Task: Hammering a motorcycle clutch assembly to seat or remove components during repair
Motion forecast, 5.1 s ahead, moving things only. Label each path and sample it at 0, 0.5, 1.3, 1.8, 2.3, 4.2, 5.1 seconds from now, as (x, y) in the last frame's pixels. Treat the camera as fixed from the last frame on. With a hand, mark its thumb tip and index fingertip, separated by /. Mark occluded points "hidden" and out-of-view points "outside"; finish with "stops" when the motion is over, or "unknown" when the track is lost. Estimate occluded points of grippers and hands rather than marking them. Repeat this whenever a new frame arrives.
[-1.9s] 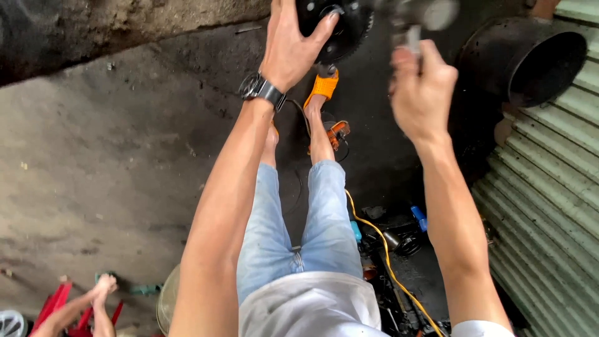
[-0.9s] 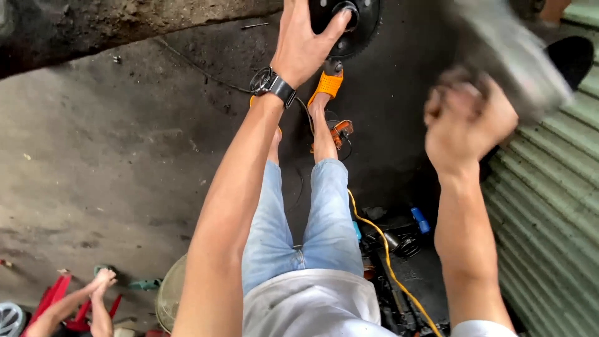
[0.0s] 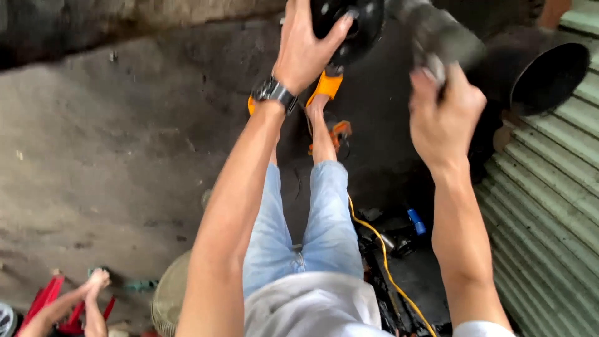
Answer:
welded steel hammer: (437, 39) (511, 42) (482, 43) (534, 56) (528, 67) (422, 27) (413, 31)
right hand: (429, 66)/(425, 87) (459, 70)/(452, 65) (461, 71)/(441, 76) (474, 81)/(466, 76) (477, 95)/(455, 90) (411, 56)/(422, 79) (409, 56)/(425, 72)

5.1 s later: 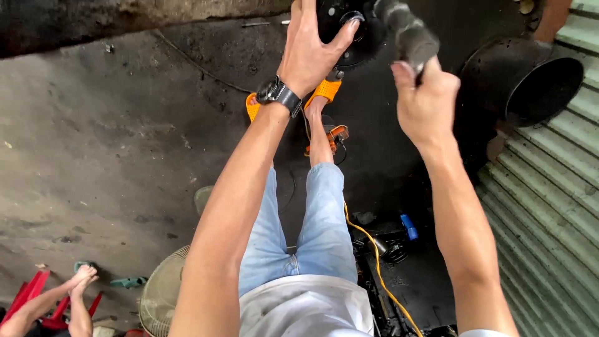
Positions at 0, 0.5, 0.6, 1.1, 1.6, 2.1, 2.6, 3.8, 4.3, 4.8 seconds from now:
black toothed clutch assembly: (347, 22) (347, 23) (346, 27) (350, 23) (348, 19) (347, 23) (353, 16) (379, 113) (355, 63) (349, 11)
welded steel hammer: (411, 39) (429, 34) (483, 52) (528, 77) (438, 55) (421, 33) (456, 47) (446, 98) (459, 35) outside
left hand: (351, 23)/outside (349, 22)/outside (348, 22)/outside (349, 22)/outside (350, 24)/outside (350, 21)/outside (348, 21)/outside (393, 130)/(346, 78) (356, 75)/(315, 34) (346, 20)/outside
right hand: (407, 64)/(422, 80) (417, 57)/(418, 75) (453, 69)/(440, 84) (480, 96)/(449, 100) (431, 84)/(430, 84) (406, 56)/(411, 74) (415, 72)/(422, 93) (387, 127)/(404, 95) (391, 67)/(413, 26) (378, 4)/outside

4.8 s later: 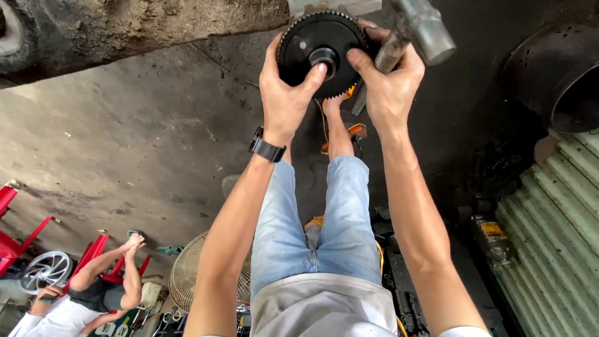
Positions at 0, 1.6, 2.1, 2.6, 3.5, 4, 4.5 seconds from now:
welded steel hammer: (412, 34) (383, 76) (440, 84) (461, 130) (446, 126) (394, 89) (395, 72)
left hand: (321, 64)/(287, 31) (321, 68)/(297, 29) (320, 65)/(296, 26) (318, 62)/(299, 29) (322, 67)/(291, 23) (324, 69)/(294, 27) (322, 69)/(295, 28)
right hand: (352, 50)/(367, 32) (379, 109)/(375, 117) (421, 107)/(407, 114) (411, 147)/(415, 131) (412, 152)/(408, 145) (403, 130)/(411, 138) (383, 105)/(393, 118)

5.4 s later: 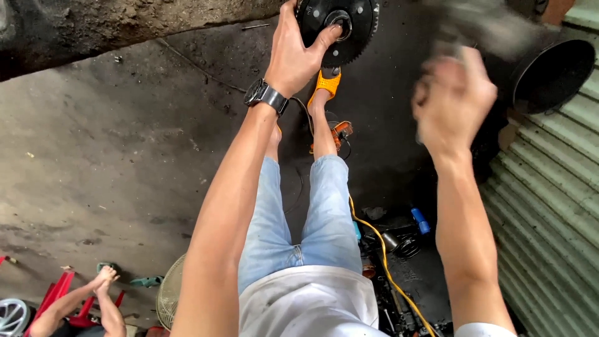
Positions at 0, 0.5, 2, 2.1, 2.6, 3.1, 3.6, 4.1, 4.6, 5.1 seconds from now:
welded steel hammer: (479, 30) (522, 64) (410, 21) (479, 34) (527, 67) (462, 68) (403, 38) (413, 49) (426, 30) (505, 43)
right hand: (449, 57)/(430, 66) (488, 88)/(449, 80) (402, 52)/(409, 69) (443, 61)/(426, 62) (469, 98)/(448, 82) (432, 96)/(423, 93) (394, 63)/(397, 74) (412, 82)/(400, 100) (413, 59)/(419, 74) (453, 72)/(439, 62)

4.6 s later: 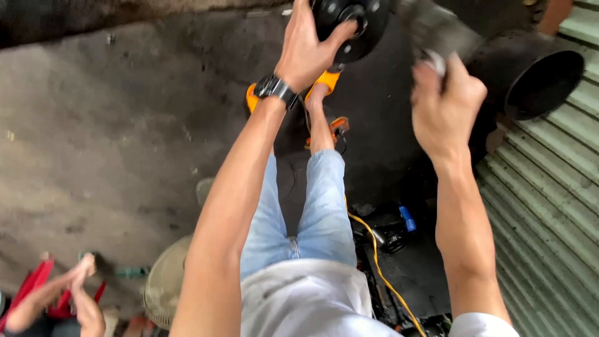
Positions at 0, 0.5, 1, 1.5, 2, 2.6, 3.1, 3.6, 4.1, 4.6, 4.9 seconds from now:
black toothed clutch assembly: (349, 19) (353, 20) (349, 25) (349, 24) (345, 23) (363, 14) (350, 19) stops
welded steel hammer: (440, 36) (518, 54) (529, 73) (434, 56) (412, 41) (428, 49) (430, 45) (443, 40) (512, 68) (495, 71) (489, 58)
left hand: (350, 25)/outside (350, 24)/outside (350, 26)/outside (347, 29)/outside (348, 26)/outside (366, 18)/outside (349, 23)/outside stops
right hand: (425, 63)/(430, 79) (465, 78)/(451, 68) (480, 88)/(457, 80) (414, 80)/(412, 88) (408, 69)/(409, 90) (424, 82)/(408, 96) (428, 78)/(416, 94) (428, 69)/(426, 77) (466, 90)/(450, 82) (446, 94)/(433, 95) (458, 72)/(437, 86)

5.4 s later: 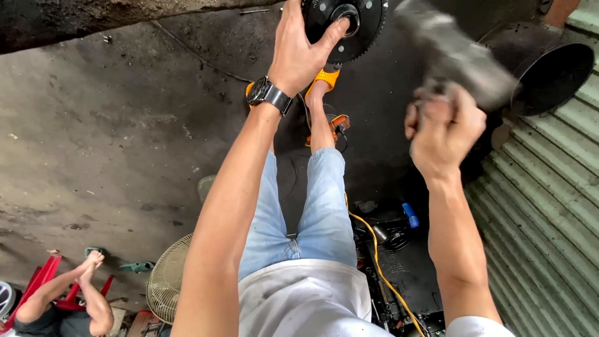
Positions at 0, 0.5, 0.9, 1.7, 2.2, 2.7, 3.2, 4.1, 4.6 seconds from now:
black toothed clutch assembly: (344, 19) (345, 18) (349, 16) (348, 16) (345, 17) (341, 16) (345, 16) (345, 15) (348, 7)
welded steel hammer: (454, 58) (514, 69) (512, 72) (492, 60) (469, 61) (403, 38) (443, 50) (422, 35) (446, 54)
right hand: (441, 95)/(421, 102) (475, 99)/(442, 89) (467, 98)/(449, 88) (449, 90)/(434, 85) (447, 84)/(428, 77) (397, 62)/(405, 85) (428, 79)/(410, 95) (412, 64)/(419, 79) (430, 90)/(424, 109)

